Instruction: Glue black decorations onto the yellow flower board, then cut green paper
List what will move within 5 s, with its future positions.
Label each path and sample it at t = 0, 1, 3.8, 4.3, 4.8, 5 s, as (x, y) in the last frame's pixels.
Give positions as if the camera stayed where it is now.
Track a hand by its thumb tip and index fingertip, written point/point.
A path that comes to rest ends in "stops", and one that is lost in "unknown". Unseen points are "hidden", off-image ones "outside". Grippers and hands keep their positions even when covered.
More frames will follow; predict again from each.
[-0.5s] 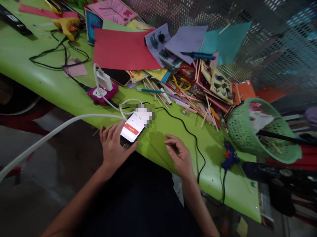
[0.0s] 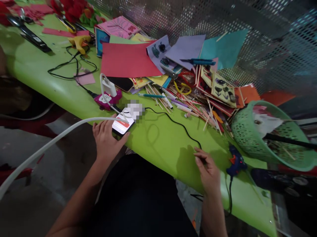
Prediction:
light green paper sheet: (121, 40) hidden (123, 40) (128, 1) outside outside
large red paper sheet: (126, 60) (126, 60) (130, 40) outside (131, 51) (131, 51)
left hand: (126, 131)/(117, 118) (200, 123)/(198, 124) (196, 124)/(199, 118) unknown
right hand: (196, 158)/(195, 156) (217, 147)/(212, 142) (149, 54)/(149, 61) (158, 47)/(158, 54) (173, 28)/(169, 30) (204, 16)/(202, 17)

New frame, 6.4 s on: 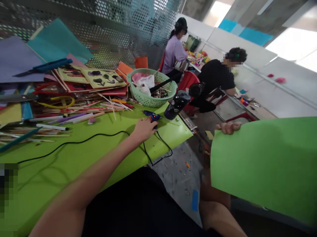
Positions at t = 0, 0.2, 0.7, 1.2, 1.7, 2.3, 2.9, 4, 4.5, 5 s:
light green paper sheet: (270, 165) (267, 166) (230, 156) (218, 148) (187, 143) (168, 140) (143, 170) (184, 83) hidden hidden
black glue gun power cord: (119, 133) (119, 133) (119, 133) (119, 133) (119, 133) (119, 133) (119, 133) (129, 137) (117, 106) (98, 102)
left hand: (156, 130)/(157, 124) (155, 128)/(156, 124) (138, 129)/(140, 125) (115, 122)/(118, 118) (117, 117)/(115, 115) (119, 119)/(119, 117) (145, 128)/(147, 121) (133, 141)/(136, 135) (116, 106)/(117, 106) (95, 101)/(95, 102)
right hand: (241, 128)/(232, 131) (237, 128)/(227, 131) (212, 127)/(207, 133) (165, 139)/(162, 143) unknown

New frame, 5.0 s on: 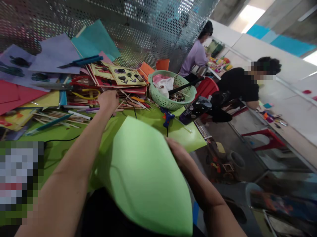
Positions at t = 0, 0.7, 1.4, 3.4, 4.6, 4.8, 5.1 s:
light green paper sheet: hidden (134, 138) (126, 107) (119, 104) (126, 106) stops
black glue gun power cord: (120, 97) (135, 129) stops
left hand: (118, 96)/(117, 96) (113, 108)/(113, 108) (103, 110)/(105, 108) unknown

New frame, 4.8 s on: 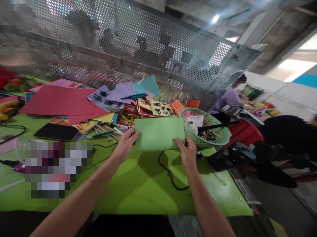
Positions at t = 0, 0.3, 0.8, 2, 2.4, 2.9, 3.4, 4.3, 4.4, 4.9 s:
light green paper sheet: (159, 134) (159, 133) (157, 132) (157, 137) (159, 140) (144, 179) stops
left hand: (142, 132)/(143, 128) (142, 131)/(142, 130) (139, 129)/(138, 127) (143, 131)/(140, 130) (140, 135)/(137, 138) (119, 171)/(120, 165) (124, 178)/(132, 171) (136, 196)/(140, 175) (136, 195)/(140, 175) (136, 190)/(141, 175)
right hand: (177, 139)/(179, 142) (177, 139)/(179, 141) (180, 140)/(182, 129) (184, 137)/(183, 138) (183, 140)/(184, 143) (165, 171)/(167, 173) (164, 170)/(165, 168) (165, 169)/(168, 172) (165, 169)/(168, 172) (166, 169)/(167, 158)

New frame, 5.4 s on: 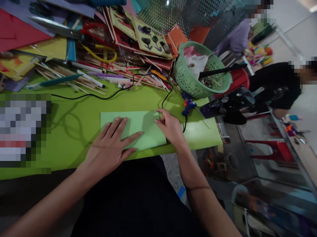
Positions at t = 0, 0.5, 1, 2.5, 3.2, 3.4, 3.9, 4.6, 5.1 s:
light green paper sheet: (133, 130) (132, 130) (130, 129) (122, 122) (120, 120) (121, 119) (121, 121) (126, 122) (131, 123)
left hand: (133, 146)/(141, 133) (127, 145)/(141, 133) (133, 146)/(141, 133) (126, 159)/(127, 139) (125, 157)/(127, 136) (127, 155)/(131, 137) unknown
right hand: (157, 120)/(156, 112) (132, 179)/(125, 159) (157, 159)/(153, 146) (147, 150)/(143, 135) (159, 142)/(155, 131) (152, 144)/(150, 130) (142, 150)/(137, 136) (144, 148)/(140, 135) (150, 146)/(144, 138)

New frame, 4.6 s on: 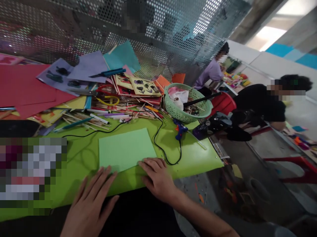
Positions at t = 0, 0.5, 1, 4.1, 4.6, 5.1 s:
crumpled white wrapper: (180, 97) (180, 97) (180, 97) (183, 81) (181, 85) (179, 89)
left hand: (114, 194)/(117, 172) (129, 185)/(135, 168) (128, 181)/(134, 166) unknown
right hand: (143, 177)/(138, 163) (148, 174)/(142, 165) (169, 142)/(165, 140) (184, 83)/(184, 81) unknown

